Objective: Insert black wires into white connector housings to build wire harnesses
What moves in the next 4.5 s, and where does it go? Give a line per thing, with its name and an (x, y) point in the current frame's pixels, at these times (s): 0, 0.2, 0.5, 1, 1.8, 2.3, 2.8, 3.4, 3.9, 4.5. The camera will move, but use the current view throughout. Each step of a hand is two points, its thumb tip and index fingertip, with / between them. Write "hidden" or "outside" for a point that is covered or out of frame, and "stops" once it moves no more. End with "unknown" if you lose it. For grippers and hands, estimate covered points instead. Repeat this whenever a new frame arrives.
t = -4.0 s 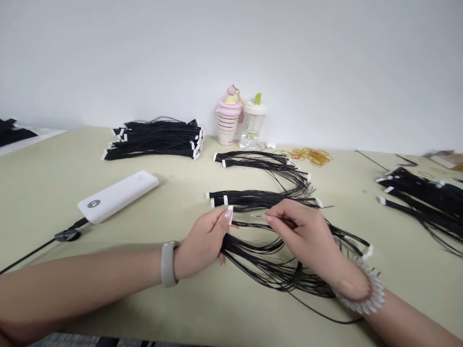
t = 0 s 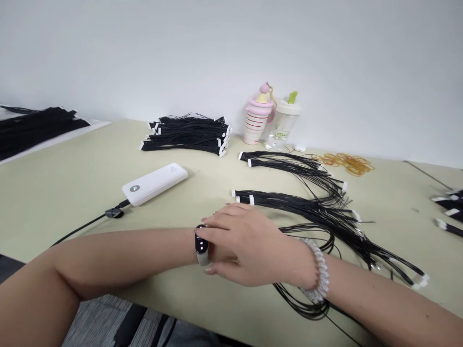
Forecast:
black wire harness with white connectors: hidden hidden hidden (300, 270) (300, 261) (296, 276) (296, 253) (299, 262) (298, 272) (299, 279)
right hand: (208, 276)/(197, 239) (208, 273)/(193, 224) (212, 267)/(196, 221) (282, 199)/(270, 198) (310, 250)/(330, 262) (274, 244)/(281, 260) (345, 186)/(342, 188) (305, 207)/(298, 206) (285, 219)/(283, 226) (288, 227)/(288, 235)

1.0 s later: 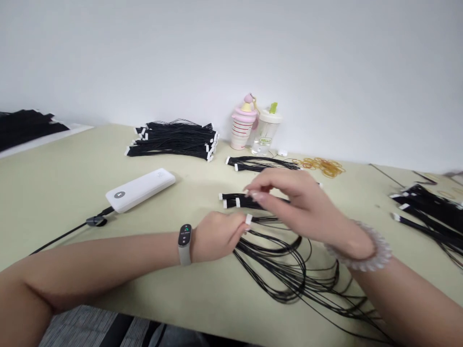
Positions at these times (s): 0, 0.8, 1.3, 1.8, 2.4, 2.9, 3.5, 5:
black wire harness with white connectors: (279, 262) (277, 253) (274, 267) (274, 248) (277, 254) (276, 264) (276, 270) (273, 263)
left hand: (247, 223)/(240, 229) (237, 204)/(236, 220) (240, 213)/(240, 226) (238, 201)/(238, 218) (241, 206)/(238, 224) (246, 214)/(241, 232) (251, 219)/(244, 236) (241, 207)/(241, 221)
right hand: (258, 198)/(249, 198) (285, 243)/(302, 252) (256, 240)/(262, 254) (314, 186)/(312, 188) (281, 205)/(275, 205) (264, 217)/(263, 224) (267, 224)/(268, 231) unknown

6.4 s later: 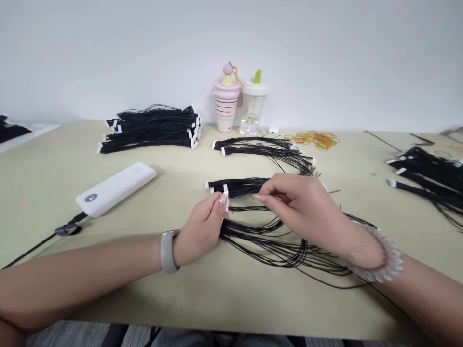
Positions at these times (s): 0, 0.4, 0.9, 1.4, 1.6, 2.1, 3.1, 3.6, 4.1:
black wire harness with white connectors: (264, 245) (264, 251) (264, 251) (263, 252) (265, 253) (266, 237) (262, 258) (265, 260) (265, 252)
left hand: (226, 196)/(225, 215) (229, 202)/(226, 221) (231, 202)/(227, 222) (233, 205)/(228, 223) (235, 208)/(232, 223) (226, 192)/(223, 211) (225, 201)/(229, 215) (227, 203)/(229, 220) (226, 199)/(226, 217)
right hand: (261, 198)/(263, 205) (247, 202)/(249, 210) (249, 203)/(252, 213) (248, 203)/(252, 213) (246, 205)/(249, 215) (261, 197)/(278, 180) (240, 231)/(251, 244) (239, 235)/(249, 245) (262, 220)/(270, 230)

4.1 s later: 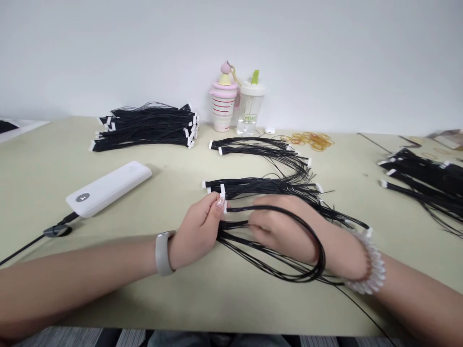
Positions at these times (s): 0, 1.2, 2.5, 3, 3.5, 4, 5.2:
black wire harness with white connectors: (260, 253) (259, 246) (259, 252) (261, 235) (262, 257) stops
left hand: (222, 200)/(223, 218) (224, 195)/(221, 216) (229, 201)/(224, 220) (214, 190)/(216, 211) (220, 197)/(221, 214) (225, 198)/(222, 217) (233, 208)/(227, 225)
right hand: (259, 221)/(266, 230) (249, 201)/(250, 203) (251, 209)/(252, 214) (272, 204)/(304, 199) (241, 233)/(252, 247) (252, 226)/(258, 234) (255, 213)/(252, 220)

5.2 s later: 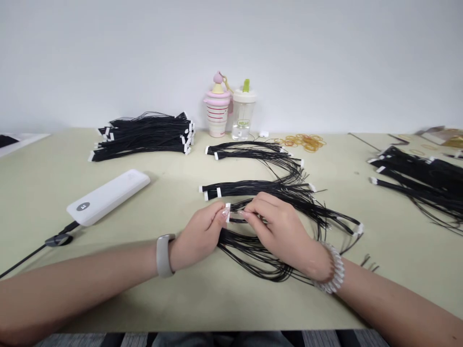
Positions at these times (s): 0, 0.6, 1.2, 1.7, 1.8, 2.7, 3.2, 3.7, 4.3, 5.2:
black wire harness with white connectors: (257, 254) (256, 257) (260, 243) (254, 238) (254, 246) (255, 253) (256, 248) (258, 237) (252, 223) (242, 219)
left hand: (227, 210)/(223, 226) (230, 212)/(222, 229) (220, 198)/(217, 217) (215, 195)/(214, 214) (216, 197)/(216, 215) (221, 202)/(219, 219) (221, 201)/(218, 219) (220, 198)/(219, 215) (211, 189)/(212, 208) (205, 185)/(208, 199)
right hand: (248, 214)/(246, 220) (243, 216)/(243, 225) (260, 213)/(276, 196) (254, 227)/(276, 237) (243, 231)/(262, 244) (239, 232)/(245, 243) (253, 221)/(259, 232) (310, 164)/(308, 166) (346, 147)/(353, 127) (287, 252)/(291, 269)

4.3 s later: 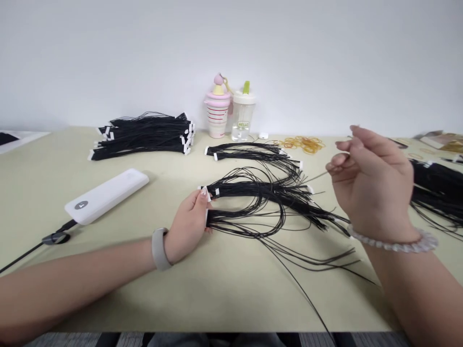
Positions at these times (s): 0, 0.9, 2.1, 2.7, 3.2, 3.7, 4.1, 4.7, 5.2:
black wire harness with white connectors: (250, 224) (240, 220) (254, 254) (253, 257) (255, 256) (256, 258) (255, 246) (253, 258) (253, 262)
left hand: (210, 189)/(209, 208) (203, 185)/(206, 199) (219, 202)/(217, 222) (222, 206)/(219, 226) (224, 206)/(220, 226) (227, 208)/(221, 227) (219, 197)/(216, 217) stops
right hand: (343, 148)/(349, 129) (284, 253)/(288, 269) (255, 207)/(254, 212) (248, 216)/(244, 219) (249, 218)/(243, 221) (248, 220)/(242, 221) (258, 213)/(279, 206) (232, 237)/(241, 252) (234, 237)/(238, 246)

